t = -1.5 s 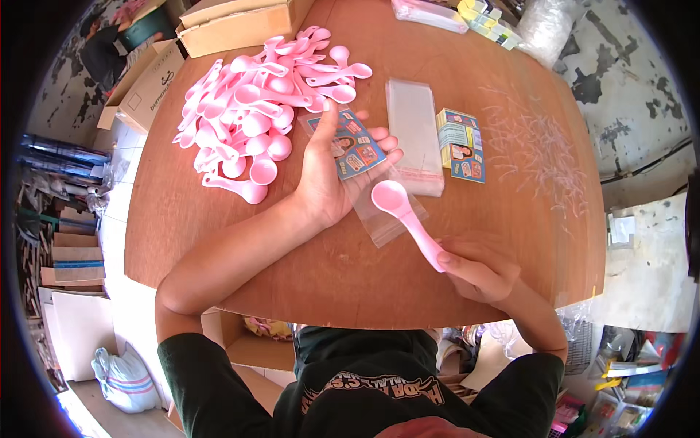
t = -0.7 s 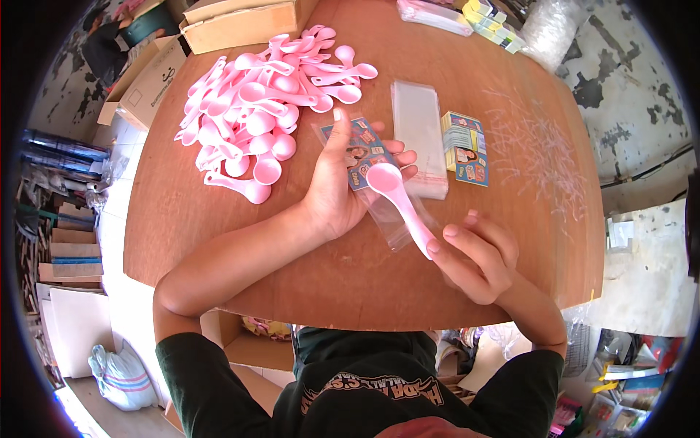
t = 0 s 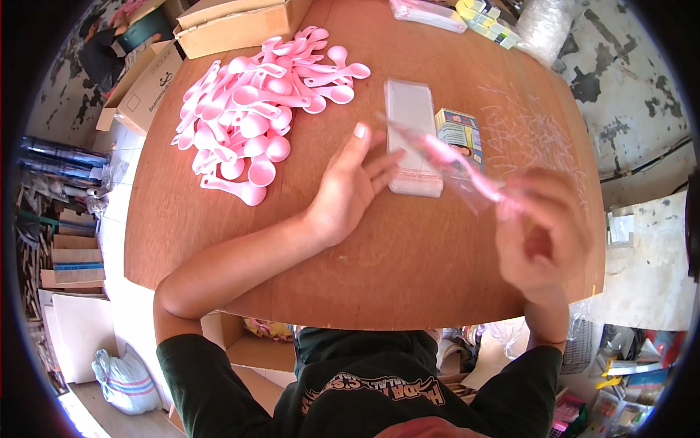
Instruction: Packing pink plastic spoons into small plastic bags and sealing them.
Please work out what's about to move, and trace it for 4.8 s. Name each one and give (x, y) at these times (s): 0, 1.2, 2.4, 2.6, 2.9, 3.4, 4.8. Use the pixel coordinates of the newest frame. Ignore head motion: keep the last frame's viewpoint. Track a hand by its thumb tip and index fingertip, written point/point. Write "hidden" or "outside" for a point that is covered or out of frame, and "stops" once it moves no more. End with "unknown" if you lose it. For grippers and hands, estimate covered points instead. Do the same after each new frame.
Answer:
pink plastic spoon: (468, 173) (414, 244) (416, 243) (417, 244) (412, 223) (415, 223) (494, 150)
clear plastic bag with printed card: (437, 159) (403, 267) (408, 270) (409, 271) (423, 245) (423, 246) (480, 170)
left hand: (349, 123)/(385, 126) (419, 224)/(434, 196) (414, 232)/(432, 193) (416, 233)/(435, 194) (410, 209)/(421, 178) (413, 213)/(425, 177) (400, 209)/(399, 137)
right hand: (506, 204)/(511, 192) (447, 206)/(453, 204) (441, 200)/(449, 197) (443, 198)/(450, 196) (493, 124)/(485, 129) (495, 94)/(487, 84) (524, 177)/(531, 165)

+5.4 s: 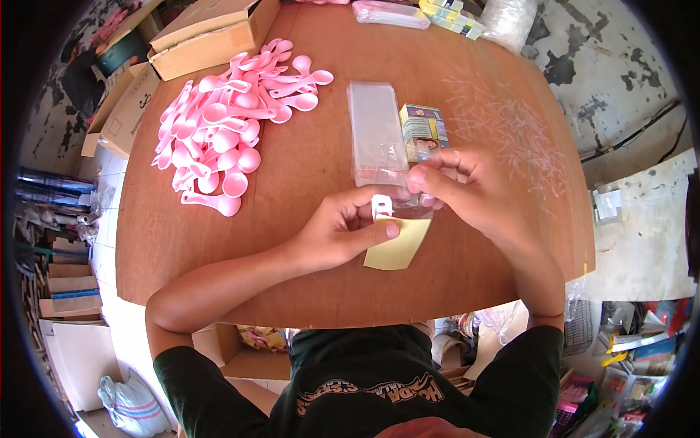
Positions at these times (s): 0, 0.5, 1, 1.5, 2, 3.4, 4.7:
pink plastic spoon: (382, 210) (380, 198) (374, 191) (373, 196) (374, 208) hidden hidden
clear plastic bag with printed card: (398, 228) (387, 223) (390, 226) (389, 228) (382, 250) hidden hidden
clear plastic bag: hidden hidden hidden hidden (386, 135) (379, 129) (381, 157)
left hand: (396, 236)/(410, 203) (377, 190)/(389, 186) (362, 180)/(380, 173) (357, 188)/(376, 188) (375, 204)/(384, 180) (361, 167)/(366, 144) (370, 176)/(374, 137)
right hand: (415, 180)/(411, 182) (413, 196)/(407, 190) (421, 189)/(411, 184) (426, 198)/(415, 196) (415, 203)/(416, 178) (379, 207)/(389, 167) (413, 174)/(418, 172)

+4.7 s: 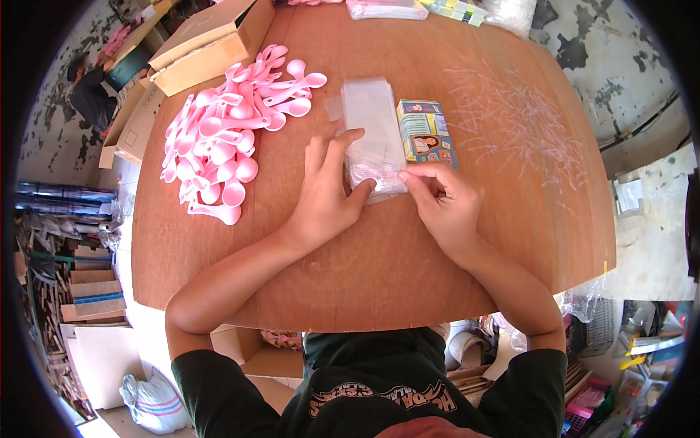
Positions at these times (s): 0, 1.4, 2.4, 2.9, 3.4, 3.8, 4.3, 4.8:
clear plastic bag: (370, 159) (377, 171) (351, 157) (332, 145) (330, 145) (335, 156) (341, 165) (350, 174)
blue printed card with yellow back: (427, 134) (427, 134) (448, 137) (417, 157) (398, 172) (384, 189) (386, 186) (381, 196)
left hand: (366, 178)/(364, 138) (361, 164)/(381, 144) (367, 168)/(357, 129) (351, 148)/(340, 117) (347, 147)/(330, 118) (355, 156)/(340, 122) (362, 166)/(347, 128) (370, 173)/(357, 133)
right hand: (410, 173)/(414, 171) (408, 217)/(395, 207) (480, 149)/(482, 140) (443, 163)/(440, 157) (414, 188)/(416, 179) (396, 209)/(399, 205) (398, 211)/(396, 203) (395, 218)/(393, 209)

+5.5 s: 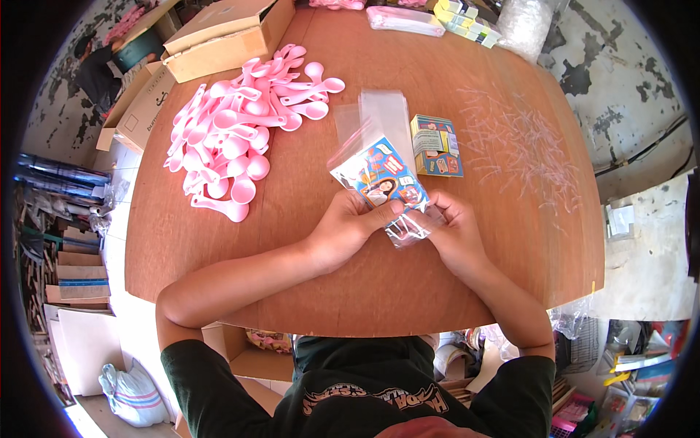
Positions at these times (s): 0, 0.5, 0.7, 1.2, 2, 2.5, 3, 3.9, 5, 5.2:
clear plastic bag: (383, 184) (380, 185) (385, 195) (382, 198) (372, 220) (370, 209) (352, 192) (347, 176) (411, 240) (393, 241)
blue printed card with yellow back: (380, 180) (378, 180) (378, 190) (374, 189) (361, 194) (364, 178) (341, 159) (331, 150) (396, 270) (377, 266)
pink plastic spoon: (316, 89) (316, 89) (316, 89) (316, 89) (316, 89) (309, 93) (329, 53) (394, 257) (405, 237) (399, 225)
left hand: (396, 196)/(407, 187) (403, 205)/(415, 192) (381, 179)/(401, 169) (379, 178)/(406, 178) (371, 172)/(389, 159) (377, 172)/(392, 159) (347, 145)/(369, 138) (321, 126)/(344, 127) (346, 174)/(397, 153) (402, 207)/(420, 179)
right hand: (410, 215)/(405, 208) (412, 213)/(414, 191) (414, 214)/(409, 194) (405, 219)/(399, 219) (346, 159)/(340, 144) (329, 81)/(318, 84) (343, 74)/(327, 51) (424, 290)/(421, 289) (442, 179)/(443, 189) (424, 183)/(425, 188)

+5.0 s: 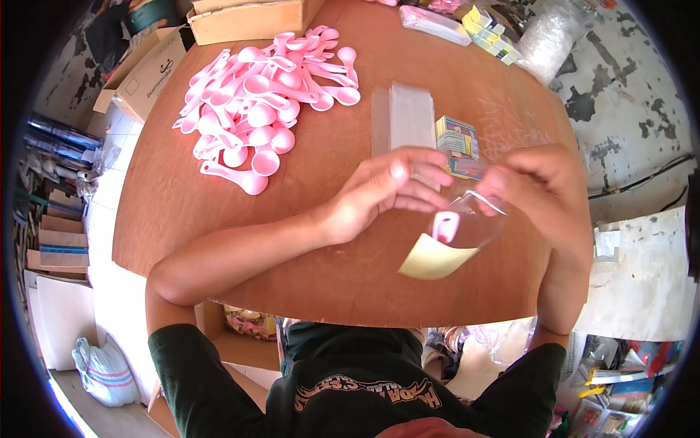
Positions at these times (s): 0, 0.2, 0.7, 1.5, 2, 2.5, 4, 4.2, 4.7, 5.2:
clear plastic bag: (454, 230) (424, 231) (406, 257) (416, 229) (421, 226) (425, 227) (426, 227) (422, 230) (424, 235) (427, 237)
blue printed card with yellow back: (436, 257) (406, 254) (388, 273) (398, 257) (404, 253) (406, 252) (420, 243) (417, 241) (421, 243) (425, 244)
pink plastic spoon: (445, 228) (429, 217) (421, 217) (410, 218) (412, 213) (413, 214) (419, 204) stops
left hand: (401, 158)/(437, 149) (439, 200)/(454, 176) (427, 221)/(447, 190) (424, 201)/(430, 176) (424, 188)/(427, 185) (425, 189)/(428, 187) (426, 203)/(433, 199) (421, 192)/(429, 191) (407, 190)/(424, 196) (419, 209)/(423, 202)
right hand: (492, 178)/(486, 188) (463, 180)/(460, 185) (457, 197)/(461, 194) (523, 154)/(520, 147) (557, 159)/(549, 145) (549, 150)/(542, 140) (450, 206)/(446, 199) (452, 205)/(447, 197) (457, 214)/(449, 209) (454, 221)/(450, 212)

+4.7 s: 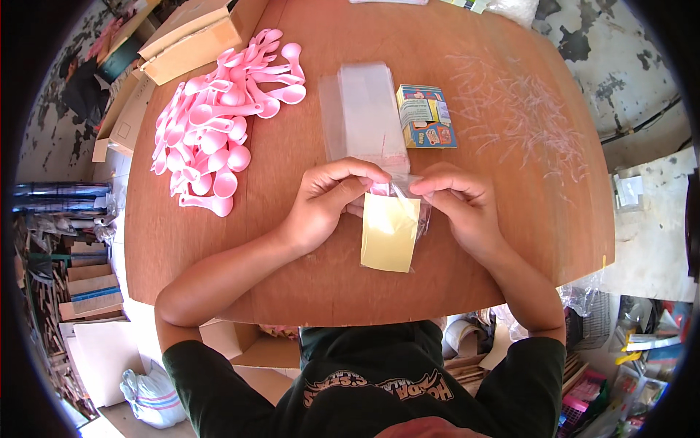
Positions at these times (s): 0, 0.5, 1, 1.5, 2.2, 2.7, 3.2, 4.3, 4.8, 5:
clear plastic bag: (392, 224) (394, 226) (352, 313) hidden hidden hidden hidden hidden hidden hidden
blue printed card with yellow back: (389, 233) (392, 235) (336, 318) hidden hidden hidden hidden hidden hidden hidden
pink plastic spoon: (380, 188) (379, 190) (375, 273) hidden hidden hidden hidden hidden hidden hidden
clear plastic bag: hidden hidden (373, 120) (373, 120) (373, 120) (369, 125) (373, 133) (355, 136) (359, 139) (348, 130)
blue printed card with yellow back: (427, 116) (427, 116) (427, 116) (427, 116) (427, 116) (427, 116) (427, 116) (426, 115) (440, 114) (428, 131)
left hand: (363, 179)/(384, 181) (379, 197)/(382, 189) (351, 294)/(392, 256) (321, 389)/(340, 365) (412, 285)/(429, 276) (335, 159)/(332, 130) (359, 164)/(355, 141) (366, 147)/(368, 125) (361, 136)/(365, 113) (351, 128)/(353, 110)
right hand: (429, 192)/(414, 190) (422, 202)/(416, 194) (433, 191)/(424, 165) (390, 204)/(385, 183) (383, 182)/(384, 175) (383, 194)/(385, 186) (417, 153)/(420, 151) (444, 145)/(444, 136) (477, 135)/(475, 128) (458, 136)/(454, 129)

